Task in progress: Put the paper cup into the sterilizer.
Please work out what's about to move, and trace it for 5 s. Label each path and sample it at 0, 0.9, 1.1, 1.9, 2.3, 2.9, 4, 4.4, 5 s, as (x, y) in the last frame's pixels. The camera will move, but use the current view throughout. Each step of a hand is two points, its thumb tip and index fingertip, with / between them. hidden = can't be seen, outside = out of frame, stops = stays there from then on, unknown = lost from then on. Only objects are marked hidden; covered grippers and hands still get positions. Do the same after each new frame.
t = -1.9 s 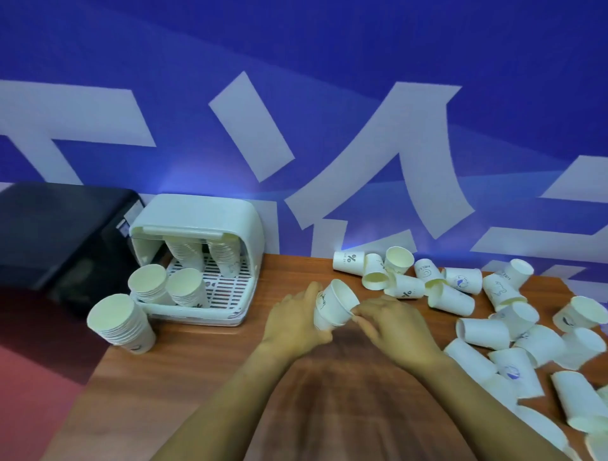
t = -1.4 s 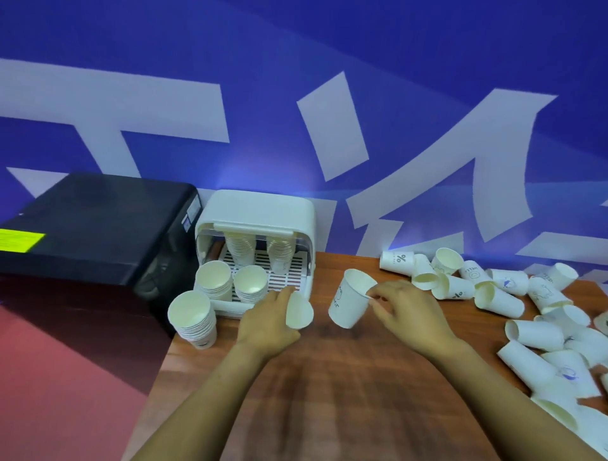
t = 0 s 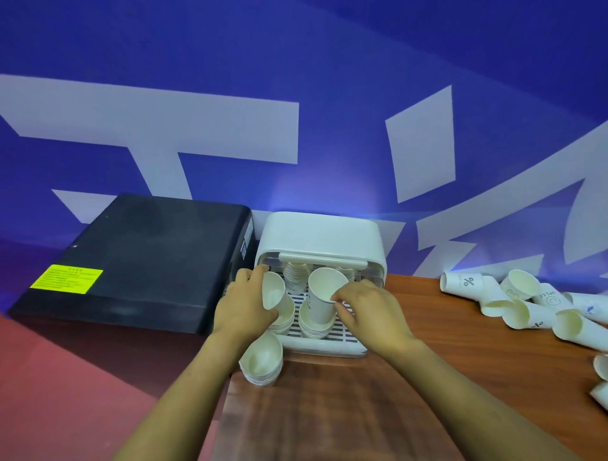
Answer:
white paper cup: (272, 291) (282, 306) (282, 310) (284, 310) (276, 307) stops
white paper cup with dark print: (324, 295) (323, 302) (327, 308) stops
white paper cup: (494, 297) (494, 297) (494, 297) (494, 297) (494, 297) (494, 297) (494, 297) (491, 302) (520, 344)
white paper cup with percent sign: (528, 316) (528, 316) (528, 316) (528, 316) (528, 316) (528, 316) (526, 317) (519, 327) (556, 340)
left hand: (275, 308)/(267, 266) (288, 315)/(275, 281) (287, 323)/(275, 287) (293, 324)/(285, 288) (358, 339)/(358, 311) (484, 357)/(475, 325) (491, 298)/(513, 288) (477, 316)/(501, 308) (530, 358)/(521, 319)
right hand: (337, 304)/(334, 302) (337, 329)/(334, 325) (340, 330)/(336, 331) (341, 355)/(327, 311) (411, 373)/(402, 346) (539, 375)/(520, 348) (548, 325)/(535, 297) (532, 330)/(521, 299) (570, 355)/(565, 309)

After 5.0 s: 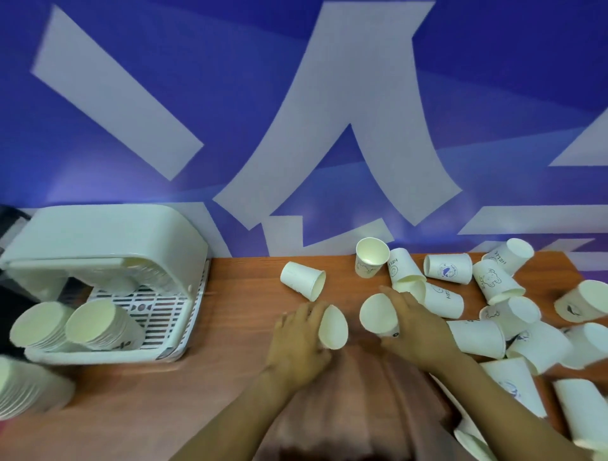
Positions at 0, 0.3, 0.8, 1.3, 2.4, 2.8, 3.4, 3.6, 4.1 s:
white paper cup: (329, 328) (305, 351) (188, 379) (23, 351) (47, 320) (50, 323) (38, 322) stops
white paper cup with percent sign: (381, 316) (352, 327) (260, 354) (119, 365) (89, 321) (98, 322) stops
white paper cup with percent sign: (303, 280) (303, 280) (303, 280) (303, 280) (303, 280) (303, 280) (303, 280) (231, 328) (227, 331)
left hand: (330, 344)/(330, 300) (311, 378)/(296, 322) (188, 408)/(179, 341) (7, 376)/(1, 314) (36, 335)/(33, 286) (41, 340)/(37, 292) (97, 380)/(129, 330) (117, 375)/(158, 336) (179, 352)/(210, 320)
right hand: (374, 335)/(381, 282) (339, 356)/(351, 298) (235, 385)/(265, 337) (75, 400)/(112, 335) (61, 345)/(89, 289) (83, 356)/(108, 301) (148, 386)/(173, 359) (181, 390)/(202, 362) (286, 362)/(292, 340)

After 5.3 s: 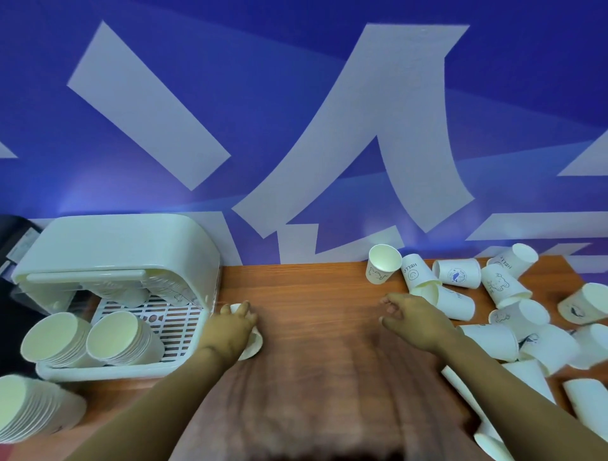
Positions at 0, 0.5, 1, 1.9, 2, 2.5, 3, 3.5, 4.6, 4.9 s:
white paper cup with percent sign: (246, 333) (325, 296) (336, 294) (311, 324) (291, 343) (139, 368) outside (10, 355) (61, 335) (50, 333)
white paper cup with line drawing: (383, 263) (382, 262) (376, 264) (350, 298) (337, 308) (218, 333) (127, 353) (98, 356) (113, 334) (112, 333)
left hand: (242, 330)/(252, 313) (312, 286)/(320, 285) (360, 290)/(334, 263) (324, 337)/(315, 284) (303, 355)/(291, 300) (123, 394)/(126, 320) outside outside (29, 357)/(27, 302) (34, 395)/(47, 340)
right hand: (379, 316)/(378, 301) (381, 265)/(394, 239) (368, 269)/(386, 241) (339, 316)/(352, 274) (324, 330)/(338, 283) (167, 375)/(206, 308) (47, 401)/(100, 319) (19, 393)/(74, 321) (79, 356)/(110, 300) (107, 383)/(131, 341)

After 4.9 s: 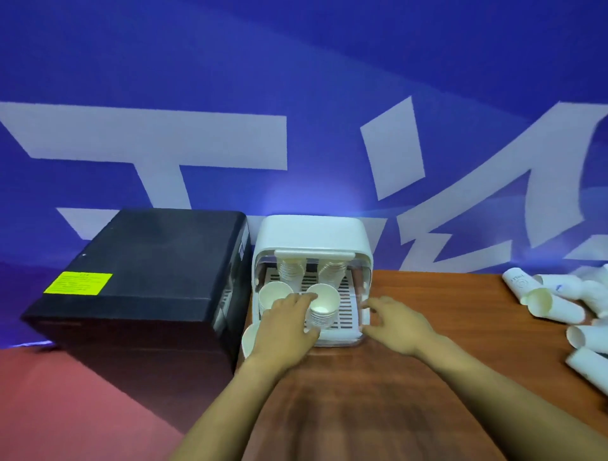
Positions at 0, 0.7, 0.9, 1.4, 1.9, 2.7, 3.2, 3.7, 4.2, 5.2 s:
white paper cup with lettering: hidden outside outside outside outside outside outside (456, 414) (422, 387) (278, 285)
white paper cup with blue logo: hidden outside outside outside outside outside outside (557, 422) (487, 390) (337, 286)
left hand: (319, 324)/(316, 289) (518, 430)/(493, 387) outside/(547, 425) outside/(604, 449) outside outside outside (500, 448)/(454, 397) (467, 413)/(424, 377) (291, 292)/(272, 255)
right hand: (359, 323)/(359, 300) (573, 436)/(554, 408) outside outside outside outside outside (581, 459)/(560, 377) (506, 417)/(487, 361) (333, 304)/(343, 266)

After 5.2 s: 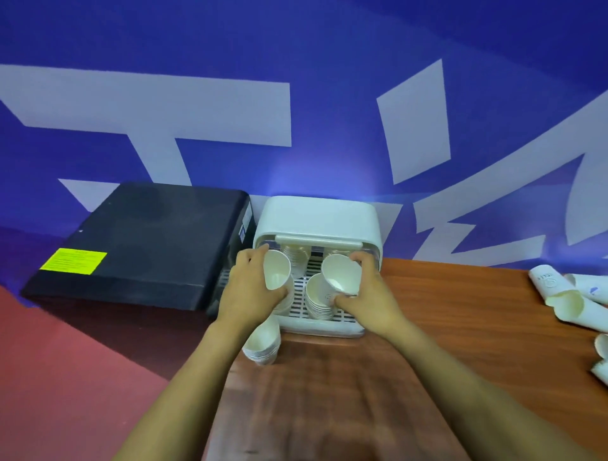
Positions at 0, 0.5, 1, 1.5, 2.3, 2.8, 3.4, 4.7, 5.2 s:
white paper cup with lettering: (276, 273) (278, 285) stops
white paper cup with blue logo: (339, 278) (323, 292) stops
white paper cup with blue logo: outside outside outside outside outside outside outside (541, 382) (469, 372)
white paper cup with blue logo: outside outside outside outside outside outside outside outside (543, 368)
left hand: (288, 283)/(270, 243) (288, 301)/(266, 260) (297, 306)/(281, 266) (381, 365)/(378, 331) outside outside outside (545, 380)/(501, 329) (460, 361)/(432, 322)
right hand: (333, 298)/(347, 257) (324, 312)/(332, 273) (340, 328)/(346, 291) (420, 367)/(421, 337) outside outside outside (593, 394)/(606, 347) (525, 385)/(530, 328)

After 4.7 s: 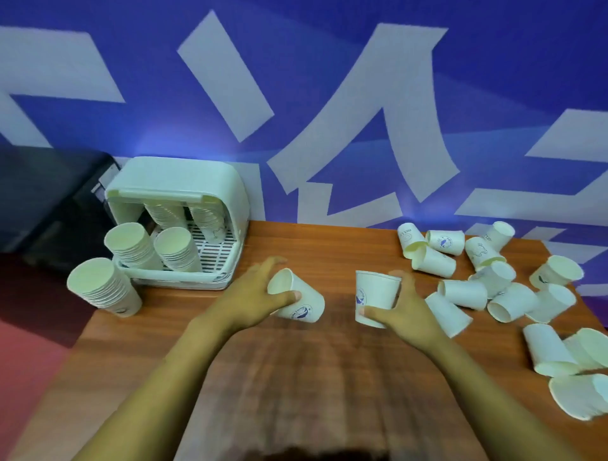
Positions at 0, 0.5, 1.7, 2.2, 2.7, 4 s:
white paper cup with blue logo: (296, 296) (226, 287) (80, 210) (88, 217) (101, 227) (125, 245)
white paper cup with blue logo: (376, 298) (309, 285) (168, 230) (169, 227) (173, 243) (175, 238)
left hand: (302, 294)/(291, 260) (232, 282)/(223, 254) (106, 213)/(106, 187) (117, 227)/(118, 199) (130, 246)/(129, 213) (332, 308)/(325, 270)
right hand: (360, 309)/(386, 273) (301, 304)/(318, 259) (155, 246)/(174, 207) (156, 244)/(174, 208) (169, 263)/(185, 227) (383, 334)/(390, 299)

